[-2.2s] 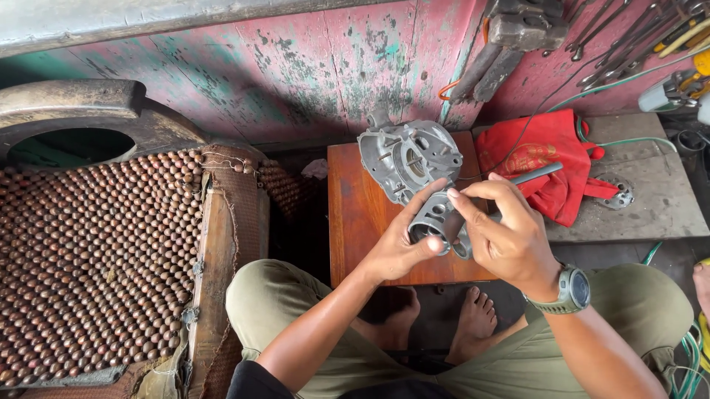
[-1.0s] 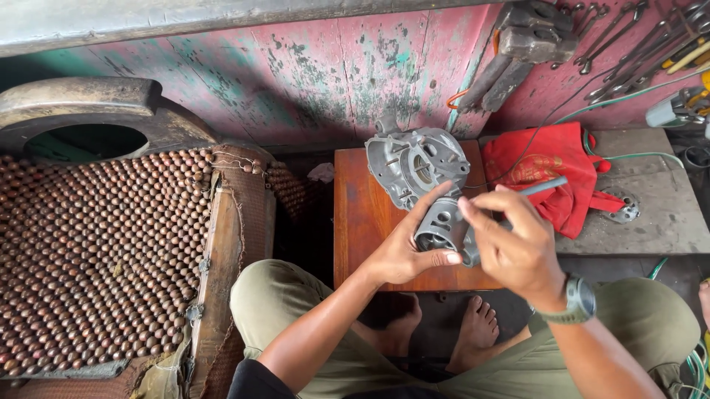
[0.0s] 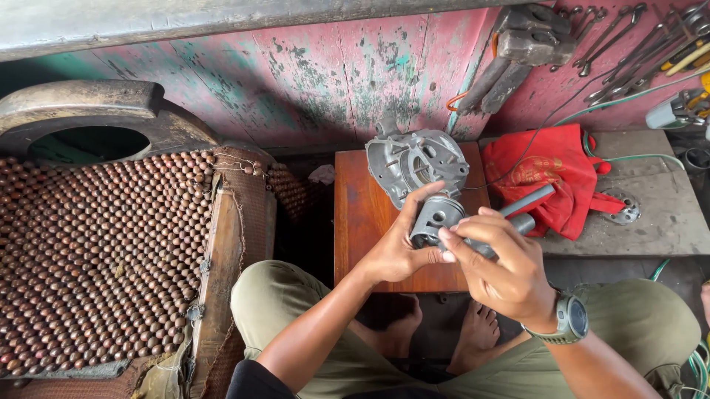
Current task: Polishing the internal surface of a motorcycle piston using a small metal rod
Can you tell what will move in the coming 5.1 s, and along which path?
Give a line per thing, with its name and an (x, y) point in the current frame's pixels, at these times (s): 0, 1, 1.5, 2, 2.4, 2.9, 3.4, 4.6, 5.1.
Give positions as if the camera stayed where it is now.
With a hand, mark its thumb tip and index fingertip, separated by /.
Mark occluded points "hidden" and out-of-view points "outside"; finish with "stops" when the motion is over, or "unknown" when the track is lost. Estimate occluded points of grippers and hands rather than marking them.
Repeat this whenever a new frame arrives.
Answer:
thin grey metal rod: (511, 207) (515, 198) (514, 201) (527, 197) (535, 220) (541, 238) (549, 238) (548, 237) (544, 234)
left hand: (452, 261)/(439, 182) (454, 258)/(440, 194) (454, 255)/(443, 188) (454, 250)/(446, 182) (440, 230)/(439, 177) (435, 228)/(435, 177) (436, 232)/(440, 179) (439, 240)/(439, 177) (441, 245)/(433, 172)
right hand: (456, 241)/(443, 238) (468, 219)/(459, 219) (468, 223)/(459, 220) (475, 214)/(467, 209) (466, 227)/(460, 219) (465, 230)/(457, 227) (474, 218)/(466, 219) (471, 220)/(462, 216) (472, 216)/(461, 209)

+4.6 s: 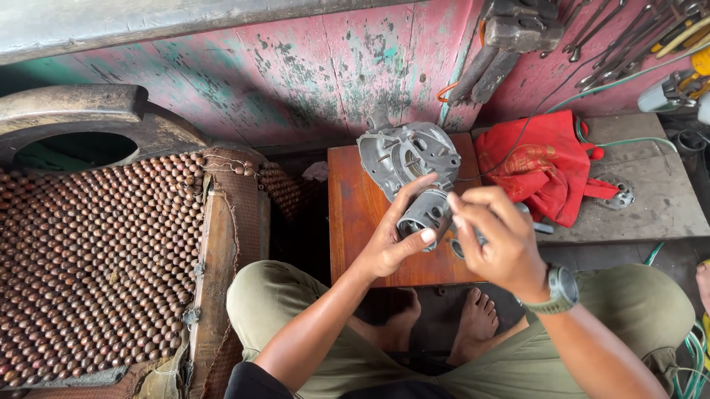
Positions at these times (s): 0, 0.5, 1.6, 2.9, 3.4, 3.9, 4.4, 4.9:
thin grey metal rod: (538, 226) (534, 224) (531, 226) (519, 196) stops
left hand: (430, 233)/(428, 170) (432, 239)/(422, 166) (443, 248)/(422, 165) (437, 250)/(421, 168) (439, 248)/(425, 170) (439, 251)/(425, 169) (441, 252)/(427, 170) (445, 254)/(429, 171)
right hand: (461, 212)/(452, 209) (463, 209)/(451, 202) (457, 220)/(447, 214) (459, 222)/(450, 225) (462, 218)/(449, 220) (462, 218)/(449, 220) (465, 217)/(453, 216) (460, 224)/(451, 225)

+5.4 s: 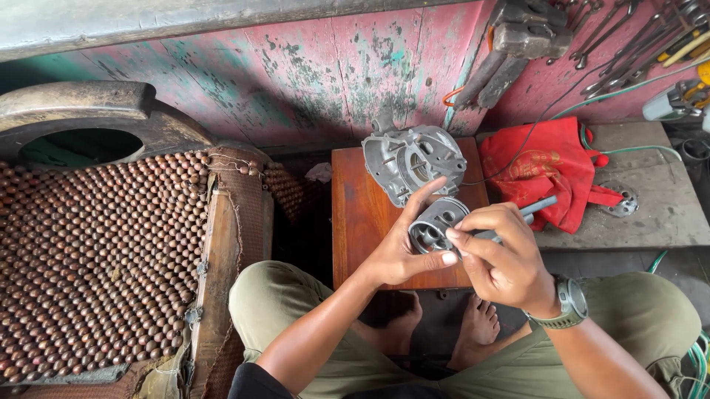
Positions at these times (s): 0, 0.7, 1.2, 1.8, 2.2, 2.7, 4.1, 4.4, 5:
thin grey metal rod: (525, 209) (530, 202) (525, 209) (529, 206) (527, 207) (533, 200) (535, 190) (521, 185) (511, 194)
left hand: (454, 264)/(440, 179) (449, 260)/(435, 175) (447, 256)/(435, 174) (450, 258)/(440, 176) (452, 260)/(442, 178) (454, 258)/(442, 179) (442, 241)/(443, 180) (438, 237)/(439, 180) (439, 227)/(438, 185)
right hand: (465, 237)/(452, 239) (469, 226)/(462, 230) (464, 237)/(454, 239) (471, 226)/(459, 226) (470, 231)/(456, 231) (476, 218)/(463, 215) (472, 223)/(458, 223) stops

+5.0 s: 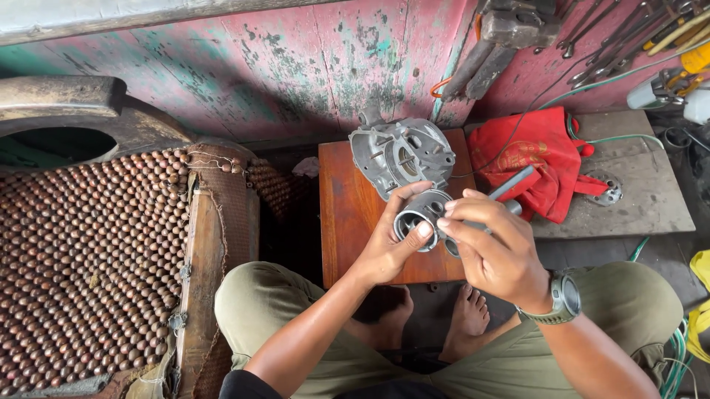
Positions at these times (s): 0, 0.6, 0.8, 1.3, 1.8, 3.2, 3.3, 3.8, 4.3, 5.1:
left hand: (428, 225)/(426, 181) (423, 221)/(424, 173) (423, 225)/(423, 176) (420, 221)/(417, 173) (417, 224)/(419, 175) (422, 234)/(426, 180) (424, 233)/(424, 182) (417, 211)/(424, 175) (409, 203)/(432, 183) (411, 211)/(435, 184)
right hand: (456, 220)/(444, 222) (458, 211)/(446, 208) (459, 208)/(447, 207) (451, 223)/(436, 220) (458, 207)/(447, 203) (467, 208)/(447, 210) (454, 223)/(438, 225) (442, 219)/(429, 219) (436, 228)/(425, 227) (447, 213)/(437, 213)

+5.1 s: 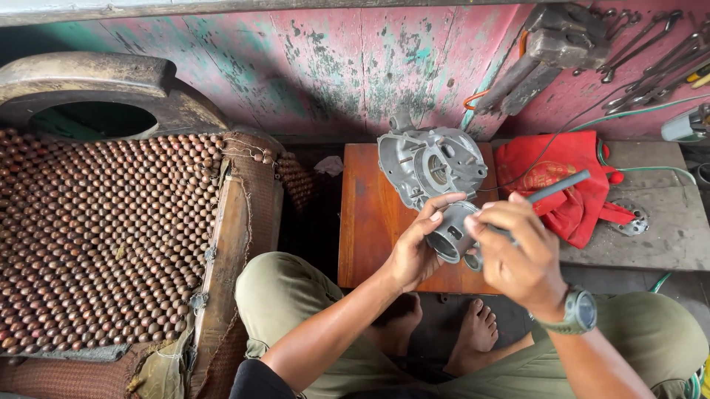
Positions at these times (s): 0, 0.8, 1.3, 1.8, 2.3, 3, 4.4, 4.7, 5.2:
thin grey metal rod: (537, 196) (533, 203) (537, 204) (547, 200) (541, 203) (549, 205) (530, 212) (528, 215) (541, 210)
left hand: (439, 219)/(465, 195) (435, 211)/(452, 183) (434, 213)/(461, 188) (445, 221)/(463, 185) (440, 219)/(461, 187) (446, 226)/(462, 183) (440, 216)/(456, 182) (438, 214)/(454, 183) (441, 218)/(459, 186)
right hand: (478, 224)/(468, 224) (476, 232)/(463, 229) (478, 232)/(464, 231) (491, 222)/(477, 217) (483, 231)/(469, 227) (487, 227)/(476, 223) (472, 237)/(461, 235) (467, 241)/(458, 238) (475, 233)/(468, 229)

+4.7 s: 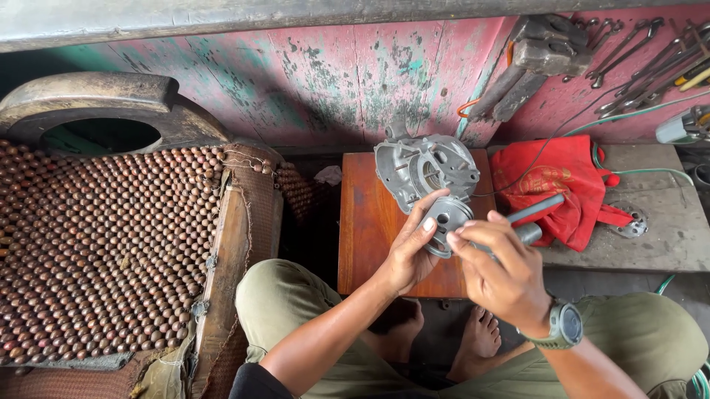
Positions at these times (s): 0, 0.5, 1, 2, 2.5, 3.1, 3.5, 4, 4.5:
thin grey metal rod: (516, 216) (528, 210) (529, 206) (536, 199) (521, 211) (531, 202) (539, 199) (544, 197) (528, 209)
left hand: (430, 217)/(446, 187) (433, 221)/(451, 190) (424, 217)/(450, 191) (435, 225)/(456, 191) (433, 224)/(455, 195) (437, 229)/(455, 196) (432, 225)/(457, 189) (434, 226)/(463, 197) (437, 231)/(452, 193)
right hand: (458, 242)/(450, 240) (466, 234)/(459, 231) (468, 235)/(457, 230) (482, 226)/(465, 222) (464, 245)/(447, 245) (477, 232)/(459, 230) (477, 228)/(463, 223) (484, 223)/(467, 220) (465, 245)/(450, 245)

